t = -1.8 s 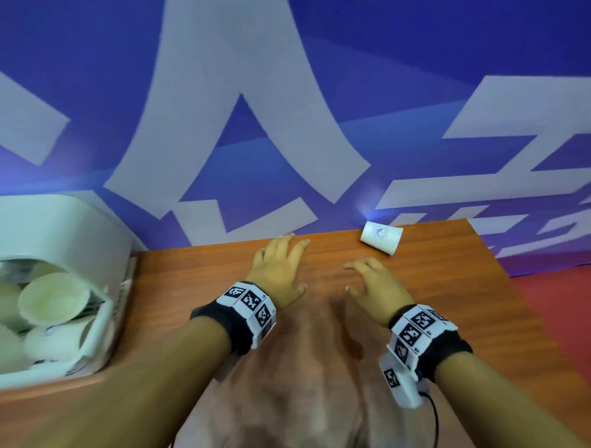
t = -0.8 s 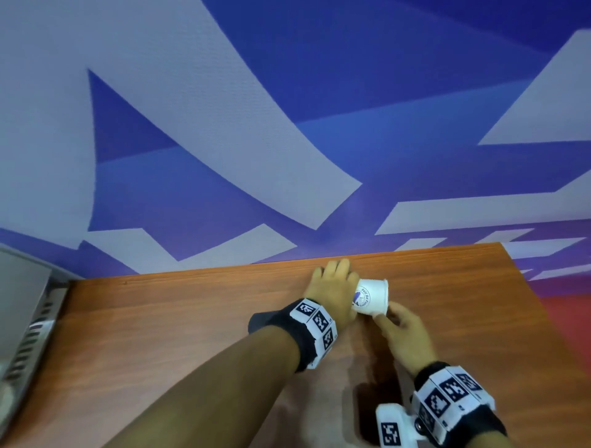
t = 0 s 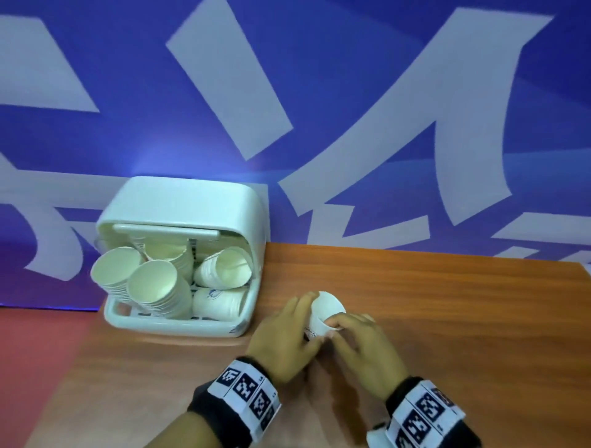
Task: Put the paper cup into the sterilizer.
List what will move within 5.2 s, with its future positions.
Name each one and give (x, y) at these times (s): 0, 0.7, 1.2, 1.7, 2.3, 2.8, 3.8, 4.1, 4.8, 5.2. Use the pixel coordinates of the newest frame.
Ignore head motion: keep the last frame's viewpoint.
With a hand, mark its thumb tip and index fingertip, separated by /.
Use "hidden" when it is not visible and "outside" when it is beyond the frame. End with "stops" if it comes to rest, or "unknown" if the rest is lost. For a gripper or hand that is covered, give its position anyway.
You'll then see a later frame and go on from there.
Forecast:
white paper cup with blue logo: (324, 314) (240, 285) (222, 283) (209, 282) hidden hidden hidden hidden hidden hidden
tall stack of white paper cups: (223, 269) (220, 264) (206, 273) (208, 279) (219, 285) (211, 274) (204, 265) (210, 264) (203, 265) (199, 271)
short stack of white paper cups: (219, 303) (219, 303) (219, 303) (219, 303) (219, 303) (219, 303) (221, 295) (194, 297) (170, 307) (170, 307)
left hand: (329, 332)/(320, 286) (210, 301)/(225, 272) (181, 306)/(193, 298) (150, 320)/(161, 289) (188, 297)/(193, 277) (180, 307)/(174, 291) (184, 289)/(175, 289) (188, 299)/(183, 275) (179, 307)/(174, 278) (177, 309)/(168, 285)
right hand: (331, 336)/(321, 333) (234, 318)/(230, 310) (220, 316)/(210, 306) (202, 305)/(200, 287) (241, 305)/(228, 290) (215, 307)/(232, 281) (197, 338)/(195, 323) (173, 324)/(181, 320) (217, 260)/(203, 256) (200, 260)/(203, 256)

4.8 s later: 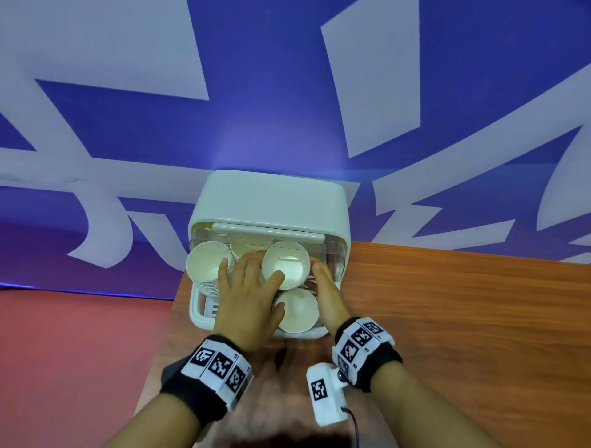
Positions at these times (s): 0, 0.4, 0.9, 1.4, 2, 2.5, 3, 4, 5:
left hand: (276, 312)/(276, 283) (270, 312)/(265, 288) (269, 307)/(266, 286) (270, 304)/(265, 286) (285, 295)/(264, 282) (284, 293)/(264, 292) (278, 313)/(267, 291) (295, 308)/(278, 300) (304, 313)/(283, 313)
right hand: (312, 263)/(296, 258) (296, 263)/(288, 257) (278, 282)/(282, 272) (280, 288)/(291, 256) (282, 283)/(291, 262) (279, 279)/(277, 267) (292, 296)/(282, 276) (309, 292)/(309, 274) (311, 276)/(307, 260)

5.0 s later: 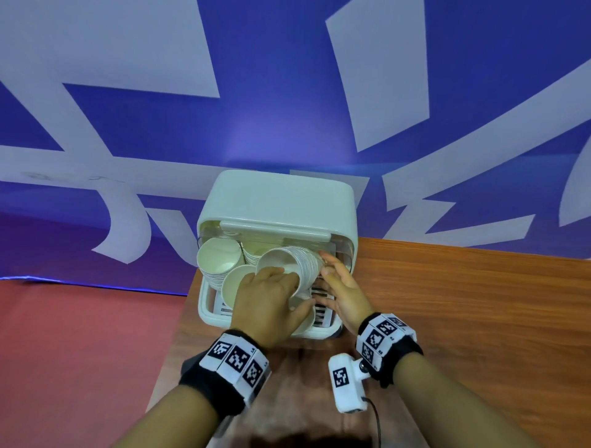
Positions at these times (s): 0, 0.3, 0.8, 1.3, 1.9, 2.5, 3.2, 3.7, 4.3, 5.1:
tall stack of white paper cups: (291, 268) (277, 274) (235, 268) (235, 269) (216, 272) (220, 272) (210, 278) (238, 281) (227, 274) (237, 275)
short stack of white paper cups: (304, 316) (304, 316) (297, 288) (296, 287) (298, 297) (302, 293) (298, 269) (349, 286) (330, 282) (313, 276)
left hand: (312, 305)/(291, 305) (302, 303)/(279, 307) (258, 292)/(235, 301) (258, 289)/(235, 304) (237, 291)/(221, 299) (244, 293)/(226, 299) (236, 300)/(215, 312) (264, 310)/(239, 316) (253, 307)/(228, 311) (262, 310)/(242, 309)
right hand: (320, 269)/(316, 254) (321, 280)/(321, 263) (299, 261)/(294, 261) (305, 256)/(303, 259) (283, 272)/(288, 254) (285, 270)/(291, 269) (290, 290)/(300, 290) (350, 322)/(358, 315) (329, 322)/(331, 315) (315, 301)/(307, 288)

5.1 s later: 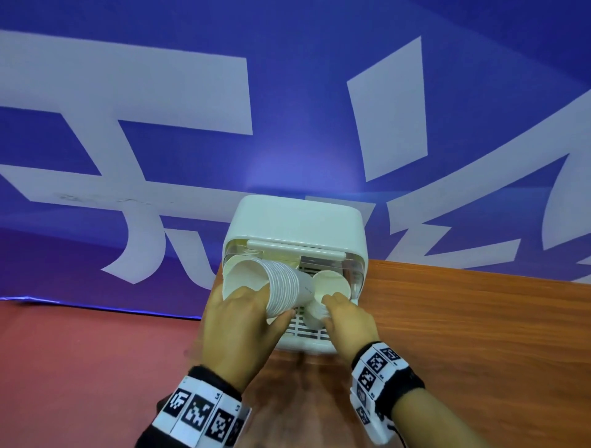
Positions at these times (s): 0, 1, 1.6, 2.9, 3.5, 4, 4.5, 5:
tall stack of white paper cups: (269, 285) (325, 297) (323, 304) (332, 298) (340, 296) (334, 297) stops
short stack of white paper cups: (328, 292) (331, 266) stops
stack of white paper cups: hidden (243, 275) (243, 275) (240, 272) (250, 289) hidden hidden hidden
left hand: (291, 317)/(274, 316) (318, 320)/(328, 304) (266, 351)/(282, 315) (261, 299)/(270, 275) (236, 333)/(248, 315) (286, 275)/(266, 261) (283, 289)/(269, 278) (280, 281)/(263, 286)
right hand: (329, 315)/(322, 303) (351, 309)/(333, 273) (326, 323)/(331, 313) (313, 327)/(317, 301) (311, 339)/(299, 328) (311, 333)/(315, 314) (313, 329)/(313, 319) (300, 326)/(302, 289)

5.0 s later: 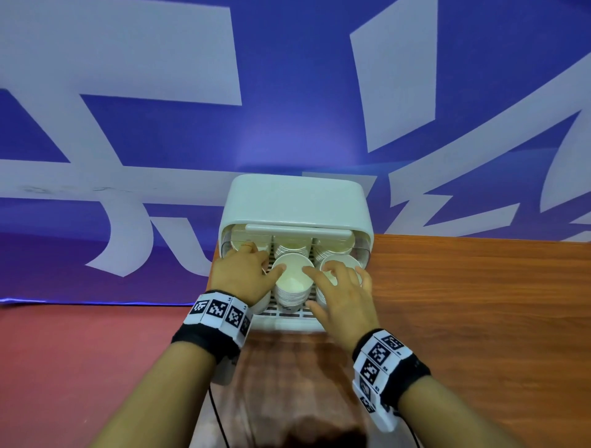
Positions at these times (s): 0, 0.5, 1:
left hand: (283, 265)/(265, 271) (265, 306)/(262, 271) (256, 296)/(255, 264)
right hand: (307, 309)/(307, 271) (330, 301)/(317, 262) (330, 296)/(318, 256)

